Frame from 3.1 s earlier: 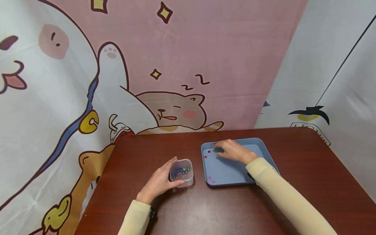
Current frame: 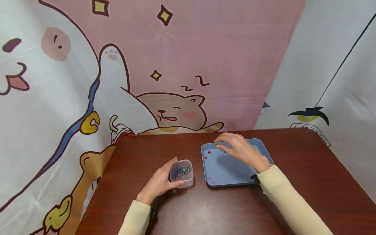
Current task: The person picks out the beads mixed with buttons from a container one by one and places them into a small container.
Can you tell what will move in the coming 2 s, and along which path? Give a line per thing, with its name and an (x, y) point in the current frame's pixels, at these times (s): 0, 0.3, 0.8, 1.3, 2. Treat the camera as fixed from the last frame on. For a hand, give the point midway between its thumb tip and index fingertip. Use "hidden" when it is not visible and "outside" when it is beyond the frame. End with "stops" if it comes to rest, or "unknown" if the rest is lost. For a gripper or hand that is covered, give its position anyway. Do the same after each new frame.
small green bead: (216, 144) (213, 146) (208, 152) (200, 158) (190, 168)
right hand: (220, 147) (217, 149) (212, 155) (203, 161) (193, 170)

